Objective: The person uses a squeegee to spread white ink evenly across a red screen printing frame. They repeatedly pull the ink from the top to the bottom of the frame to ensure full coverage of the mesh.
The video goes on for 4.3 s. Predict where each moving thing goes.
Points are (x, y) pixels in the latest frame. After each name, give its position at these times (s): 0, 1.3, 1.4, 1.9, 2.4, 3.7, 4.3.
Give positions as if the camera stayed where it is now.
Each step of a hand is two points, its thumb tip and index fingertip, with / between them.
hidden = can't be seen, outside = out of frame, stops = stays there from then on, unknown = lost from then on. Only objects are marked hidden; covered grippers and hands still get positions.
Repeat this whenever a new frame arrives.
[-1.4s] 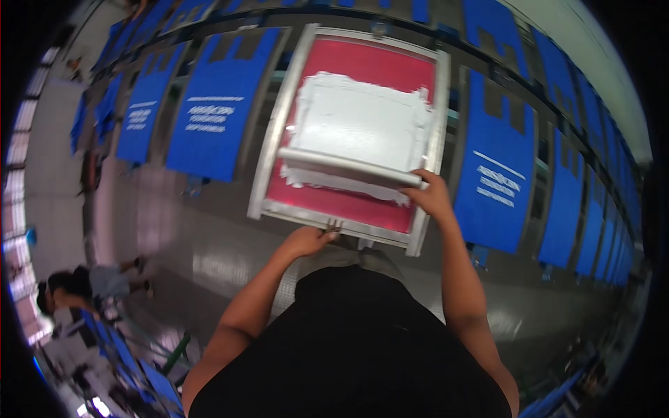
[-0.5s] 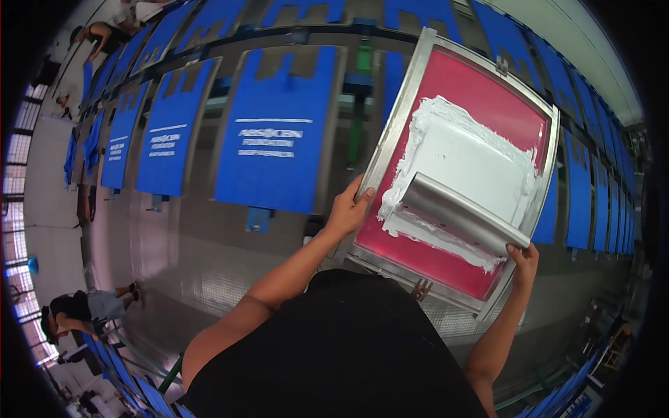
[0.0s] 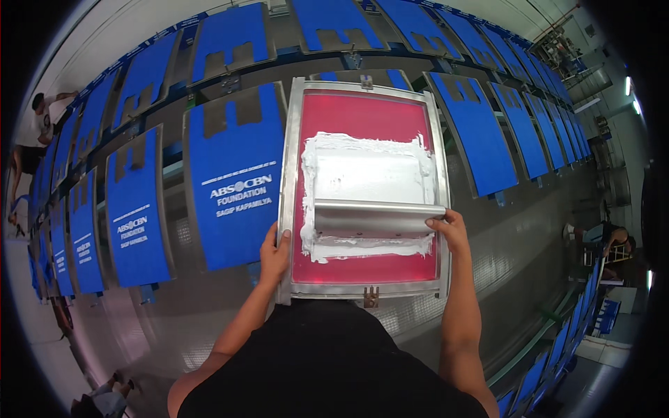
red printing screen with aluminum frame: (368, 186) (383, 157) stops
metal squeegee: (377, 217) (398, 172) (399, 172) (409, 197) (396, 137) (407, 180) (400, 169)
left hand: (288, 232)/(284, 223) (331, 200)/(317, 200) (331, 202)/(316, 202) (358, 206)/(337, 194) (365, 153)/(364, 137) (375, 194)/(372, 185) (372, 186)/(367, 173)
right hand: (430, 223)/(430, 213) (440, 165)/(437, 159) (441, 165)/(437, 159) (454, 188)/(448, 178) (433, 142)/(427, 133) (442, 174)/(432, 169) (438, 168)/(427, 161)

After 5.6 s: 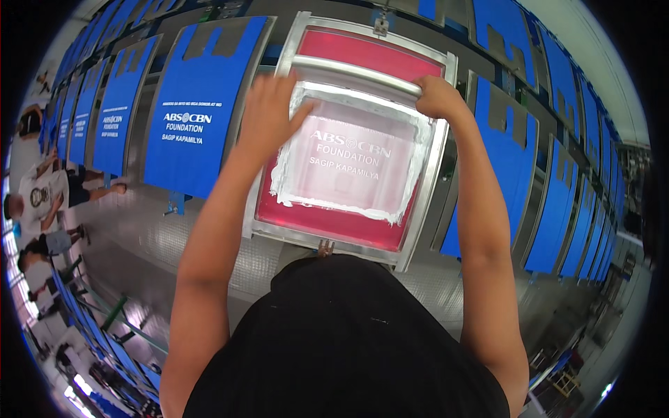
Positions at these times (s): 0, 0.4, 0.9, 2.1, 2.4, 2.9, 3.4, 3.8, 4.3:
red printing screen with aluminum frame: (354, 138) (354, 134) (357, 131) (310, 128) (341, 150) (360, 141) (355, 143) (362, 135) (362, 135)
metal squeegee: (358, 82) (359, 83) (347, 193) (287, 172) (325, 194) (357, 182) (349, 184) (353, 204) (357, 186)
left hand: (311, 116)/(302, 99) (328, 259)/(326, 265) (334, 255)/(329, 268) (194, 178)/(195, 167) (220, 185)/(222, 173) (255, 174)/(253, 165) (256, 180)/(245, 167) (295, 193)/(297, 183) (304, 188)/(311, 172)
right hand: (421, 104)/(410, 90) (402, 98)/(392, 82) (377, 207)/(366, 190) (355, 193)/(362, 176) (394, 220)/(400, 205) (417, 202)/(421, 189) (408, 206)/(411, 192) (412, 226)/(405, 210) (409, 205)/(405, 191)

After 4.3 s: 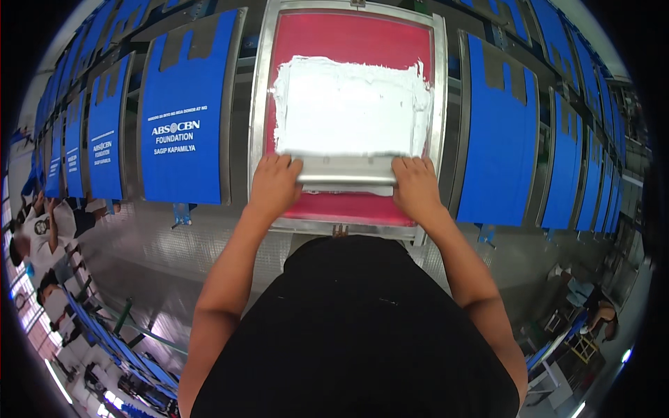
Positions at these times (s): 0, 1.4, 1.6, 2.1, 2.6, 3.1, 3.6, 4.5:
metal squeegee: (347, 171) (344, 96) (343, 172) (346, 113) (352, 84) (347, 118) (348, 67) (337, 240)
left hand: (295, 183)/(299, 166) (302, 101)/(299, 93) (291, 170)/(296, 160) (300, 121)/(298, 113) (305, 99)/(302, 88) (300, 127)/(302, 116) (316, 219)/(304, 216) (337, 264)/(334, 273)
right hand: (402, 182)/(396, 169) (396, 110)/(389, 99) (394, 181)/(388, 165) (404, 132)/(392, 117) (400, 104)/(391, 91) (397, 137)/(389, 123) (412, 78)/(395, 64) (363, 251)/(354, 237)

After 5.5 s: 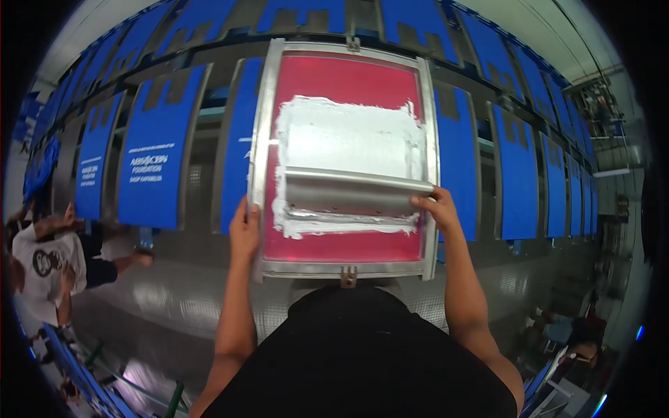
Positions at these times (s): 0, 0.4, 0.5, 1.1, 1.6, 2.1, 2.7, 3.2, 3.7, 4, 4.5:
red printing screen with aluminum frame: (350, 157) (409, 167) (411, 167) (413, 161) stops
metal squeegee: (359, 192) (420, 196) (421, 196) (415, 178) (414, 208) (416, 149) (410, 229) (411, 144) (412, 149) (414, 231) (414, 203)
left hand: (262, 207)/(257, 197) (332, 205)/(324, 196) (335, 207)/(328, 199) (328, 183)/(319, 178) (362, 205)/(347, 187) (374, 160)/(380, 146) (368, 242)/(373, 230) (376, 152)/(373, 142) (376, 150)/(376, 146) (373, 226)/(379, 218) (373, 199)/(374, 190)
right hand: (420, 203)/(421, 194) (465, 207)/(464, 199) (467, 205)/(465, 197) (462, 189)/(460, 182) (463, 216)/(460, 203) (451, 166)/(445, 156) (447, 241)/(441, 228) (446, 162)/(440, 154) (446, 163)/(440, 154) (452, 231)/(442, 219) (453, 209)/(444, 198)

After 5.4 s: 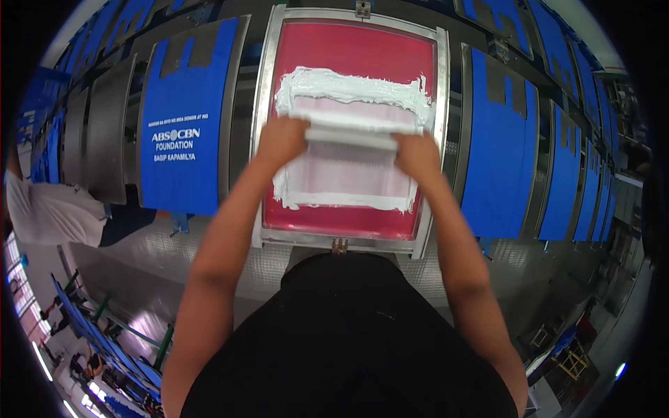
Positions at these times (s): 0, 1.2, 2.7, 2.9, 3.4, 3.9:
red printing screen with aluminum frame: (351, 127) (333, 158) (342, 155) (340, 129) (350, 132) (352, 128)
metal squeegee: (351, 138) (333, 188) (355, 199) (346, 168) (354, 164) (356, 162)
left hand: (302, 140)/(303, 132) (331, 283)/(330, 292) (244, 218)/(241, 206) (239, 184)/(238, 174) (255, 172)/(253, 164) (253, 173)/(249, 165)
right hand: (402, 156)/(395, 142) (372, 209)/(355, 185) (423, 211)/(424, 198) (415, 184)/(418, 174) (417, 180)/(419, 169) (416, 180)/(418, 168)

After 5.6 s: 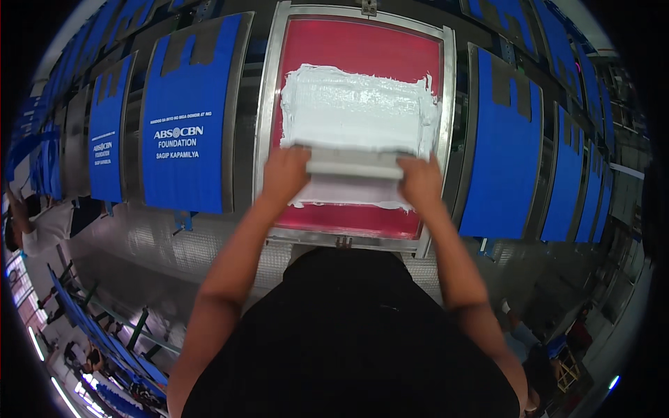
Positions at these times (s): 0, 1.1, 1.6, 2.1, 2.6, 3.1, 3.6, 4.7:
red printing screen with aluminum frame: (356, 124) (356, 124) (356, 124) (356, 124) (356, 124) (354, 132) (358, 126) (245, 181)
metal squeegee: (354, 164) (365, 207) (364, 220) (369, 174) (376, 98) (361, 83) (359, 217) (232, 245)
left hand: (304, 173)/(307, 165) (312, 205)/(321, 192) (312, 215)/(319, 204) (316, 178)/(317, 162) (325, 107)/(320, 89) (348, 267)/(345, 273) (355, 269)/(351, 281) (160, 264)/(158, 251)
right hand: (409, 184)/(401, 168) (418, 211)/(410, 198) (421, 221)/(411, 205) (429, 192)/(417, 174) (433, 119)/(419, 102) (416, 96)/(401, 77) (389, 229)/(375, 210) (285, 267)/(291, 247)

